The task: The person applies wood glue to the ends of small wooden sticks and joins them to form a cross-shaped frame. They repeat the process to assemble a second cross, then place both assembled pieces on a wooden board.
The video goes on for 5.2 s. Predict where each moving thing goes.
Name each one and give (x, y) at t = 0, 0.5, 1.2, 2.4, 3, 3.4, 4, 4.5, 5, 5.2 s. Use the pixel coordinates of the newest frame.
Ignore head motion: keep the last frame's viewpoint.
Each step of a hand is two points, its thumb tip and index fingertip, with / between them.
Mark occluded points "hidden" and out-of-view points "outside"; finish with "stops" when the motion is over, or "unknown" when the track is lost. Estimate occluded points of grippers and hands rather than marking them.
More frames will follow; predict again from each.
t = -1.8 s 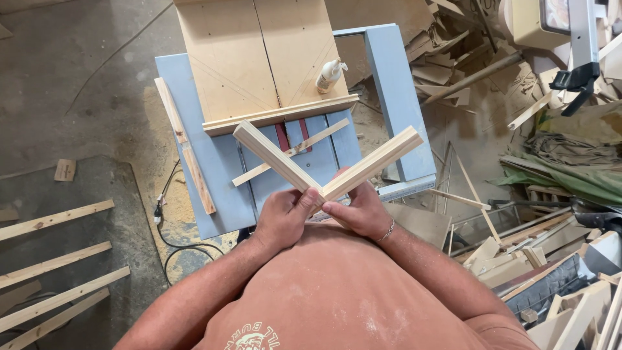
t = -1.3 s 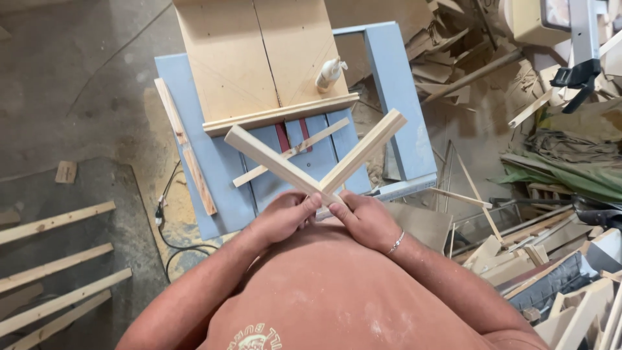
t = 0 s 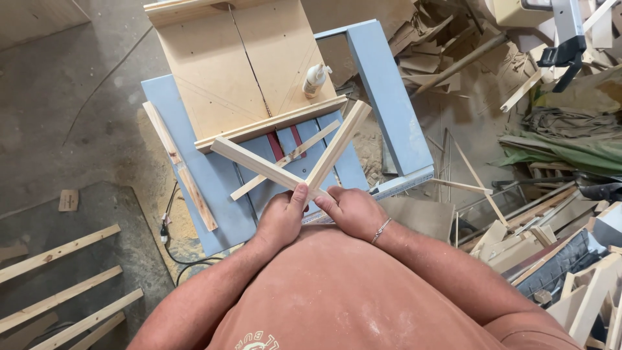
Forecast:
wooden stick cross: (308, 192) (306, 188) (306, 189) (312, 182) (330, 172) (344, 179) (312, 158) (290, 164) (277, 160) (281, 162)
left hand: (304, 183)/(308, 211) (307, 195)/(301, 212) (307, 193)/(302, 211) (311, 190)/(309, 203) (298, 209)/(298, 205) (298, 181)/(298, 158) (270, 117)/(273, 118) (244, 152)/(246, 150) (249, 180)/(239, 180) (253, 182)/(242, 183)
right hand: (317, 197)/(334, 211) (314, 195)/(328, 208) (315, 197)/(330, 205) (330, 196)/(333, 194) (349, 190)/(347, 188) (357, 189)/(351, 158) (373, 131)/(391, 103) outside outside outside

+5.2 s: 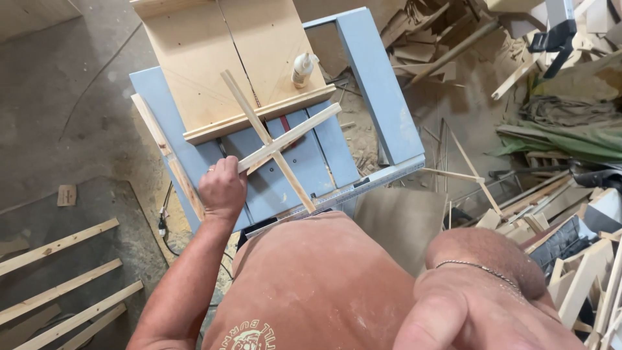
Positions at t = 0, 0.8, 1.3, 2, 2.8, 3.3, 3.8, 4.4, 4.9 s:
wooden stick cross: (272, 148) (291, 151) (309, 159) (301, 165) (298, 165) (295, 163) (318, 179) (324, 186) (330, 179)
left hand: (245, 169)/(234, 170) (282, 172)/(286, 179) (296, 180)/(296, 185) (284, 185)/(292, 191) (288, 187)/(288, 188) (285, 187)/(277, 182) (296, 201)/(287, 189) (305, 209)/(294, 198) (304, 204)/(295, 189)
right hand: outside (342, 194)/(326, 163) (333, 166)/(319, 153) (341, 161)/(324, 160) (324, 164)/(307, 161) (339, 182)/(316, 181) (330, 169)/(321, 170) (336, 183)/(331, 184) (347, 169)/(336, 170)

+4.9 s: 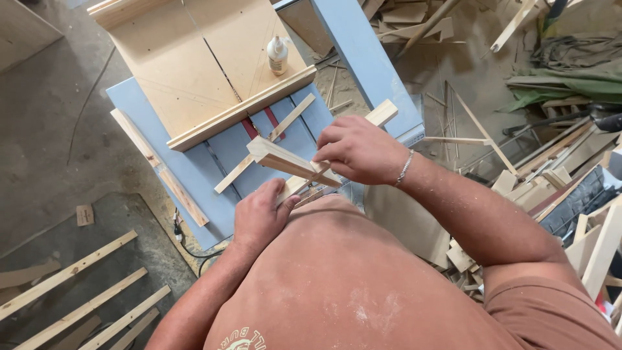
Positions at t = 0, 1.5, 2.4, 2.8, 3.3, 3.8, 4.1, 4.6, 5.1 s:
wooden stick cross: (317, 172) (282, 119) (264, 171) (265, 173) (255, 165) (256, 141) (264, 140) (270, 138) (348, 159)
left hand: (296, 200)/(285, 186) (275, 173)/(274, 173) (258, 178)/(273, 188) (274, 187)/(275, 190) (268, 178)/(269, 180) (249, 155)/(269, 162) (258, 153)/(276, 162) (266, 149)/(278, 164) (341, 181)/(336, 167)
right hand: (332, 159)/(320, 162) (321, 168)/(341, 115) (291, 178)/(279, 161) (285, 180)/(273, 165) (312, 190)/(292, 176) (299, 168)/(280, 153) (296, 167)/(275, 150) (314, 160)/(290, 126) (448, 136)/(435, 109)

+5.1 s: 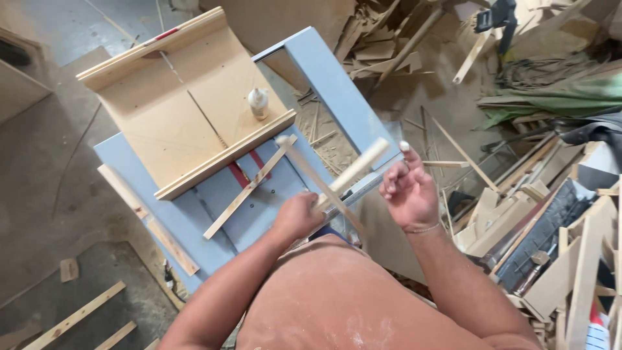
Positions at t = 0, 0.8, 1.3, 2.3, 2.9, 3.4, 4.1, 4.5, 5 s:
wooden stick cross: (330, 194) (351, 152) stops
white glue bottle: (259, 104) (259, 104) (259, 104) (294, 143) (285, 171) (268, 160) (308, 200) (314, 204) (303, 179)
glue bottle nozzle cap: (257, 94) (257, 94) (257, 94) (293, 135) (296, 144) (241, 138) (267, 216) (261, 204) (255, 190)
left hand: (325, 216)/(319, 203) (341, 165)/(337, 157) (318, 139)/(304, 127) (295, 155)/(281, 142) (289, 189)/(271, 180) (259, 165)/(258, 157) (294, 247)/(276, 210) (326, 238)/(289, 219) (275, 180)/(260, 196)
right hand: (418, 169)/(404, 144) (419, 178)/(410, 162) (414, 163)/(409, 148) (289, 111)/(315, 86) (275, 147)/(279, 114) (290, 152)/(299, 122) (305, 177)/(289, 204) (300, 178)/(271, 176) (317, 154)/(309, 126)

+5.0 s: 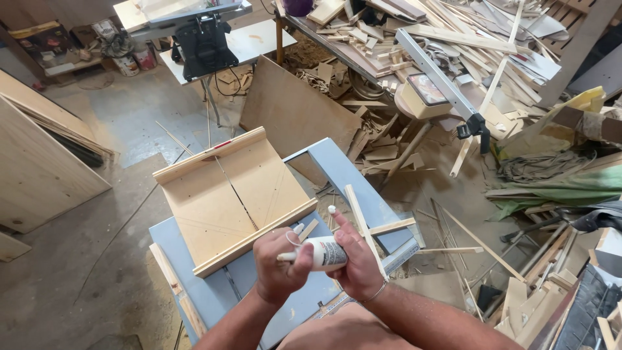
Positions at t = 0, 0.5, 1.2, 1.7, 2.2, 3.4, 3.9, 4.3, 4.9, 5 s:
white glue bottle: (326, 254) (317, 231) (316, 244) (316, 249) (316, 247) (326, 237) (333, 232) (359, 238) (319, 262) (312, 263)
glue bottle nozzle cap: (289, 257) (268, 221) (267, 243) (269, 245) (271, 238) (284, 222) (289, 213) (302, 272) hidden hidden
left hand: (307, 243)/(295, 259) (285, 212)/(291, 233) (284, 226)/(282, 250) (290, 232)/(284, 251) (286, 223)/(285, 244) (299, 213)/(299, 236) (304, 202)/(305, 223) (318, 276)/(303, 289) (330, 264)/(317, 255) (327, 265)/(310, 253)
right hand: (338, 230)/(330, 209) (329, 233)/(350, 200) (326, 238)/(328, 205) (335, 231)/(310, 213) (325, 258)/(330, 207) (317, 250)/(337, 215) (331, 244)/(342, 211) (358, 251)/(377, 219) (326, 283)/(337, 241) (328, 273)/(333, 234)

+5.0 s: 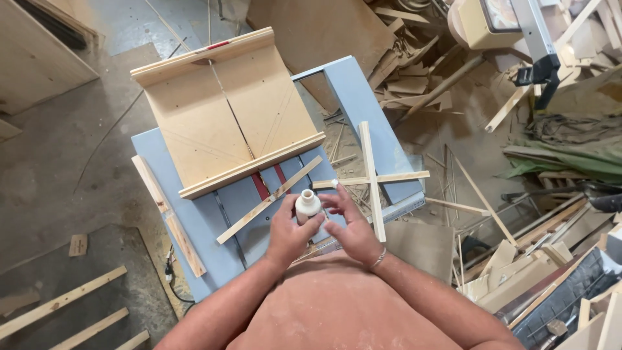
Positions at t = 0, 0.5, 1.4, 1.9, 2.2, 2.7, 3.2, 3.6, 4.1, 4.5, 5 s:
white glue bottle: (308, 208) (298, 212) (302, 221) (301, 225) (296, 230) (333, 217) (338, 209) stops
left hand: (324, 216)/(307, 198) (314, 219)/(294, 201) (318, 233)/(300, 215) (309, 236)/(293, 218) (306, 244)/(296, 219) (338, 228)/(338, 206) (340, 219)/(340, 198) (344, 217)/(343, 195) (318, 202)/(326, 193) (338, 192)/(333, 185) (339, 191)/(332, 185)
right hand: (324, 224)/(337, 182) (310, 233)/(311, 193) (360, 208)/(318, 203) (321, 268)/(316, 232) (355, 229)/(356, 214) (365, 212)/(360, 200) (361, 217)/(355, 207) (379, 211)/(366, 206) (380, 192)/(379, 181) (377, 187)/(376, 180) (365, 192)/(364, 183)

